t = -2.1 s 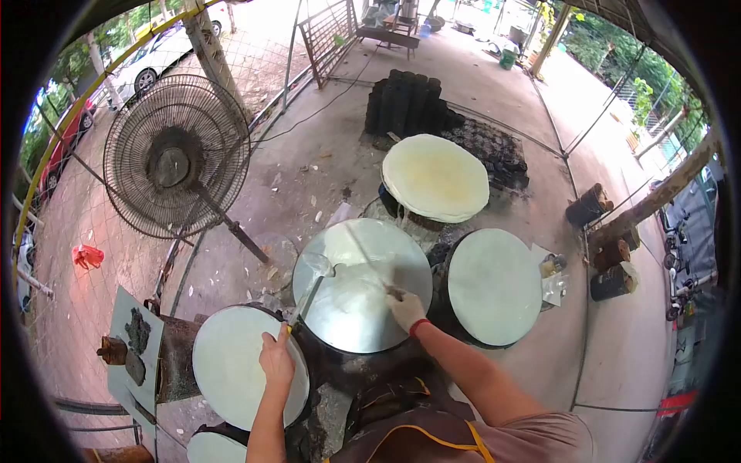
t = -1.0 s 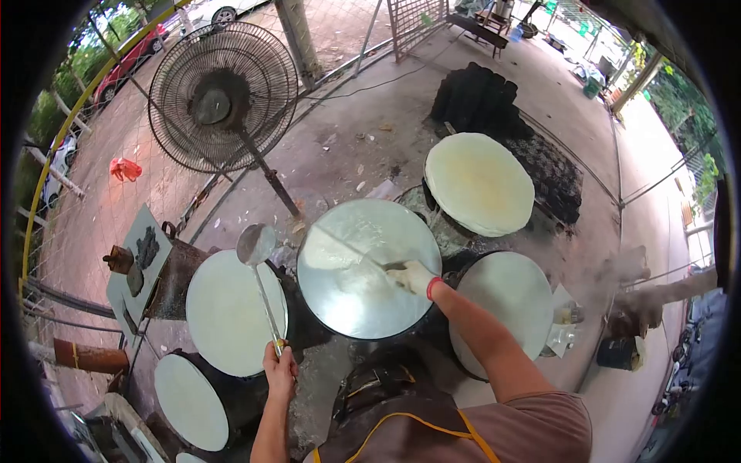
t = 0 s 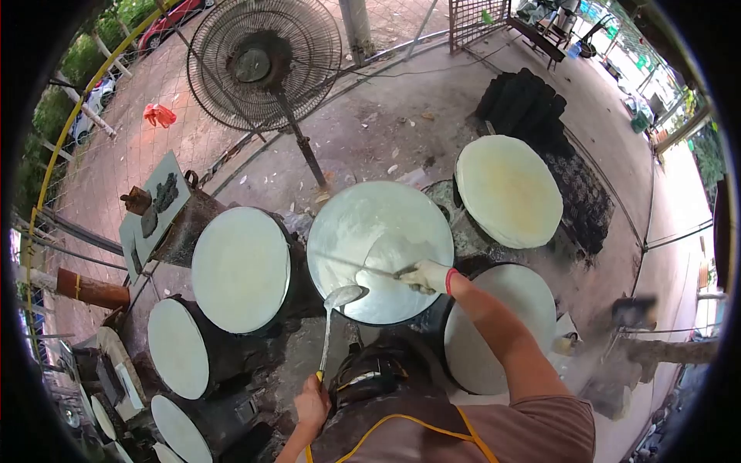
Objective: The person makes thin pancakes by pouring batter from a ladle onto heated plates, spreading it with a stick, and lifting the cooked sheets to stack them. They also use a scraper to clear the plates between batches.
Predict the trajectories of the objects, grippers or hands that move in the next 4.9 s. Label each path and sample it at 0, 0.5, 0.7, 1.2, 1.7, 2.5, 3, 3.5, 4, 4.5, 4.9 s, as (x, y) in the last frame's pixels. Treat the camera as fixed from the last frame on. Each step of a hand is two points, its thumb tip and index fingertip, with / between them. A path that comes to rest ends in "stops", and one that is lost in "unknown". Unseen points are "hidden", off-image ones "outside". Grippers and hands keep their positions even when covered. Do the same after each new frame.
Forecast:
long metal ladle with yellow-trimmed handle: (326, 336) (322, 338) (311, 337) (200, 361) (197, 377) (282, 400) (324, 406) (310, 390) (286, 379) (327, 378) (342, 378)
long flat spreading stick with wooden handle: (376, 272) (421, 270) (387, 304) (330, 321) (349, 329) (380, 345) (428, 313) (440, 271) (420, 306) (430, 311) (408, 290)
left hand: (323, 389)/(315, 379) (315, 389)/(309, 377) (305, 389)/(297, 377) (225, 414)/(221, 404) (221, 421)/(219, 418) (294, 440)/(300, 432) (333, 444)/(343, 436) (313, 432)/(320, 423) (288, 418)/(296, 411) (320, 408)/(326, 406) (337, 404)/(340, 406)
right hand: (402, 279)/(399, 280) (429, 281)/(426, 276) (410, 322)/(406, 319) (322, 333)/(321, 332) (332, 340)/(332, 341) (382, 367)/(380, 364) (429, 334)/(429, 334) (443, 291)/(448, 283) (416, 317)/(419, 306) (423, 322)/(428, 313) (411, 307)/(412, 298)

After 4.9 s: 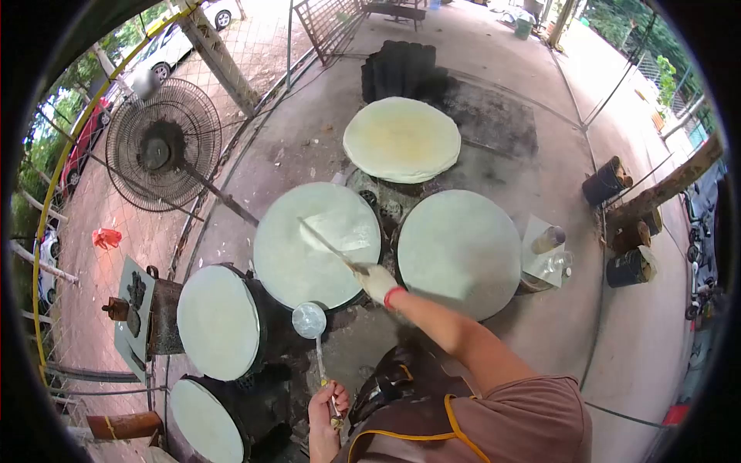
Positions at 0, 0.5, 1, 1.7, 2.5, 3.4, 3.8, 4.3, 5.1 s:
long metal ladle with yellow-trimmed handle: (320, 357) (299, 331) (305, 302) (278, 417) outside outside outside outside (188, 444)
long flat spreading stick with wooden handle: (345, 259) (361, 245) (345, 300) (367, 268) (171, 380) (184, 396) (168, 390) (221, 299) (198, 306)
thin round pancake: (206, 420) (206, 420) (206, 420) (206, 420) (206, 420) (201, 429) (183, 432) (199, 345) (175, 347)
left hand: (329, 383)/(333, 385) (321, 354)/(320, 359) (331, 316)/(333, 323) (298, 430)/(301, 437) outside outside outside outside (202, 458)/(204, 457)
right hand: (354, 271)/(354, 266) (359, 254)/(361, 255) (357, 311)/(353, 310) (365, 266)/(368, 272) (184, 391)/(192, 381) (192, 407)/(196, 394) (179, 409)/(185, 405) (221, 317)/(228, 310) (199, 323)/(208, 313)

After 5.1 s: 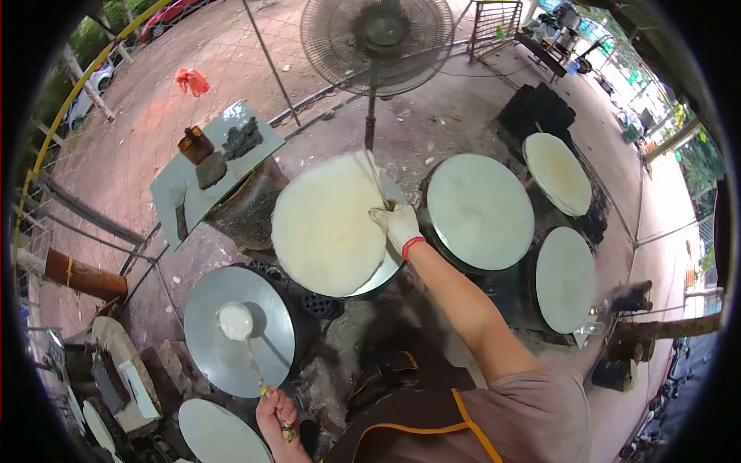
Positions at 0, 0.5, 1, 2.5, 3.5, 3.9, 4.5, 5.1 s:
long metal ladle with yellow-trimmed handle: (252, 365) (317, 352) (451, 288) outside outside outside outside outside
long flat spreading stick with wooden handle: (383, 197) (542, 152) (557, 169) outside outside outside outside outside
thin round pancake: (331, 226) (479, 197) (574, 161) (558, 171) stops
thin round pancake: (336, 229) (473, 201) (570, 164) hidden hidden hidden hidden hidden
left hand: (271, 392)/(273, 391) (335, 378)/(337, 378) (460, 321)/(471, 332) outside outside outside outside outside
right hand: (374, 215)/(384, 211) (532, 171)/(528, 164) (569, 174)/(568, 173) outside (258, 426)/(255, 420) outside outside outside

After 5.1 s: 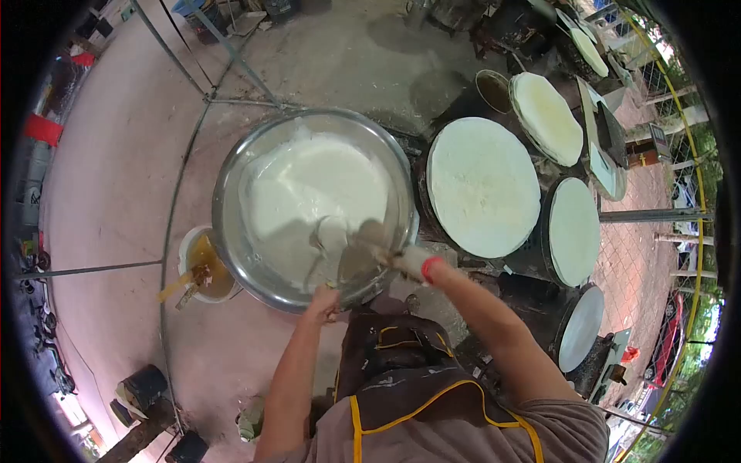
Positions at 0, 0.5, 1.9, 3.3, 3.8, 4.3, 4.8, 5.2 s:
long metal ladle with yellow-trimmed handle: (330, 269) (268, 131) (477, 321) (570, 454) (551, 427) (564, 416) (577, 404) (578, 395)
long flat spreading stick with wooden handle: (376, 249) (367, 153) (491, 305) (522, 451) (516, 439) (537, 433) stops
left hand: (340, 290)/(337, 293) (297, 227)/(296, 221) (459, 367)/(454, 376) (564, 454)/(565, 451) (550, 420)/(552, 418) (563, 407)/(566, 406) (577, 390)/(581, 395) (583, 378)/(585, 384)
right hand: (389, 261)/(393, 268) (394, 180)/(369, 190) (500, 338)/(489, 318) (508, 457)/(512, 458) (513, 436)/(509, 438) (536, 434)/(531, 432) (540, 438)/(536, 435) (536, 431)/(534, 430)

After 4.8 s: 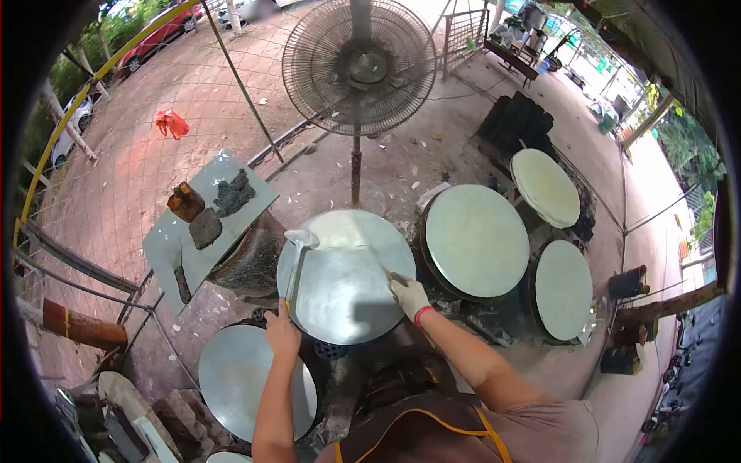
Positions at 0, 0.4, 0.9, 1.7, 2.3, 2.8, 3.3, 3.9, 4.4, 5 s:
long metal ladle with yellow-trimmed handle: (293, 278) (288, 308) (293, 335) (296, 345) (364, 366) (372, 362) (371, 369) outside outside (372, 451)
long flat spreading stick with wooden handle: (386, 272) (377, 263) (344, 276) (364, 290) (379, 265) (379, 260) (402, 301) (361, 368) (371, 370) (420, 325)
left hand: (289, 324)/(281, 299) (279, 358)/(274, 332) (297, 391)/(286, 366) (335, 376)/(331, 380) (399, 404)/(391, 406) (410, 399)/(399, 399) (401, 409)/(392, 408) outside outside outside/(408, 462)
right hand: (391, 280)/(389, 275) (383, 279)/(381, 273) (358, 288)/(358, 286) (390, 283)/(388, 288) (390, 256)/(387, 261) (392, 261)/(390, 266) (427, 303)/(419, 302) (363, 381)/(365, 374) (378, 379)/(379, 375) (429, 340)/(428, 335)

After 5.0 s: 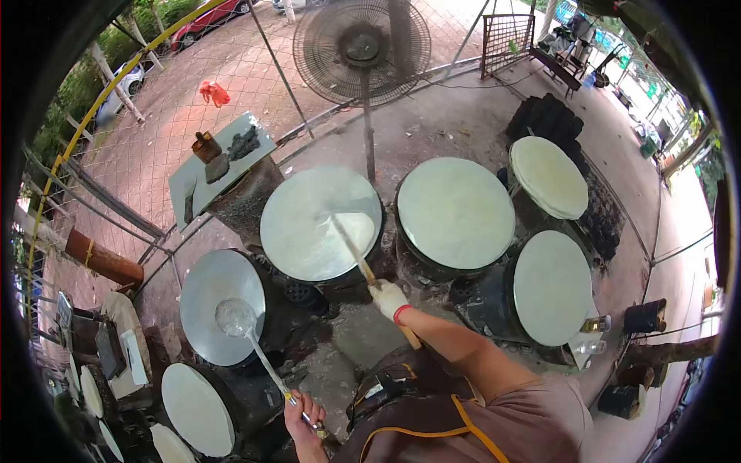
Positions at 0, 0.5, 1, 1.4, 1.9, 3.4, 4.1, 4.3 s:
long metal ladle with yellow-trimmed handle: (264, 361) (303, 321) (295, 318) (301, 315) (328, 308) (201, 297) (191, 298) (185, 305)
long flat spreading stick with wooden handle: (367, 272) (383, 279) (370, 244) (386, 233) (361, 227) (305, 269) (238, 291) (220, 301)
left hand: (295, 399)/(297, 395) (335, 365)/(335, 361) (320, 363)/(319, 360) (315, 353)/(316, 350) (337, 339)/(342, 344) (236, 326)/(234, 332) (201, 326)/(195, 322) (196, 333)/(190, 328)
right hand: (371, 288)/(376, 287) (398, 289)/(397, 285) (376, 251)/(375, 239) (384, 239)/(385, 232) (369, 232)/(365, 230) (315, 279)/(312, 273) (241, 299)/(247, 292) (224, 308)/(231, 302)

